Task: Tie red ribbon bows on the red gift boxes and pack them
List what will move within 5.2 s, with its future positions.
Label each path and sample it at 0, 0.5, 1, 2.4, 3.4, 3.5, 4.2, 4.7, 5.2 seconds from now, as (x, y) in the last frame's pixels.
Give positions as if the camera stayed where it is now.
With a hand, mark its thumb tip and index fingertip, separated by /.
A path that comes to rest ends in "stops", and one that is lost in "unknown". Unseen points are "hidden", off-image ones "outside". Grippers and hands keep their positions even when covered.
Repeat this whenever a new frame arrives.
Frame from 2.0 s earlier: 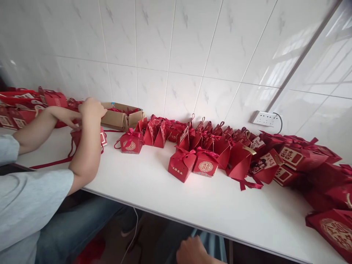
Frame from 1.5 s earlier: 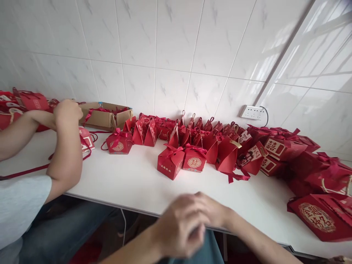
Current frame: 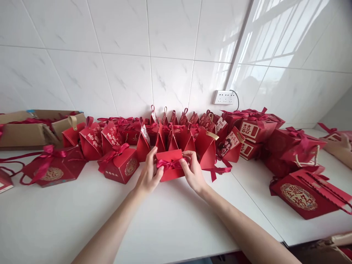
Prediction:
left hand: (162, 163)/(157, 148) (161, 161)/(157, 150) (162, 166)/(156, 147) (165, 162)/(159, 161) (155, 158)/(151, 167) (156, 157)/(152, 166) (165, 165)/(158, 147) (159, 158)/(154, 155) (171, 176)/(174, 175)
right hand: (182, 158)/(183, 155) (177, 163)/(183, 152) (178, 170)/(180, 155) (177, 162)/(181, 166) (182, 155)/(181, 161) (182, 155)/(182, 160) (173, 175)/(179, 147) (170, 176)/(181, 145) (167, 179)/(188, 145)

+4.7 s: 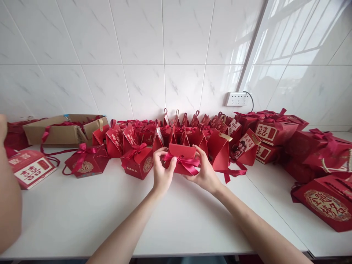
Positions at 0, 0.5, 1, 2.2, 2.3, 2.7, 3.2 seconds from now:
left hand: (174, 157)/(169, 154) (187, 172)/(189, 172) (187, 176)/(193, 173) stops
right hand: (183, 174)/(194, 146) (182, 176)/(202, 144) stops

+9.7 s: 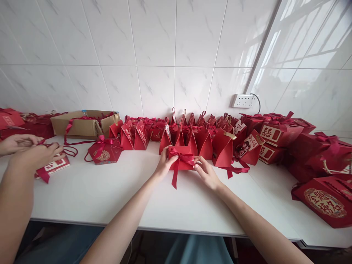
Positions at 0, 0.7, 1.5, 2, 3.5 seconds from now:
left hand: (177, 155)/(173, 148) (181, 160)/(173, 147) stops
right hand: (194, 163)/(194, 165) (193, 164)/(195, 173) (191, 170)/(198, 177) stops

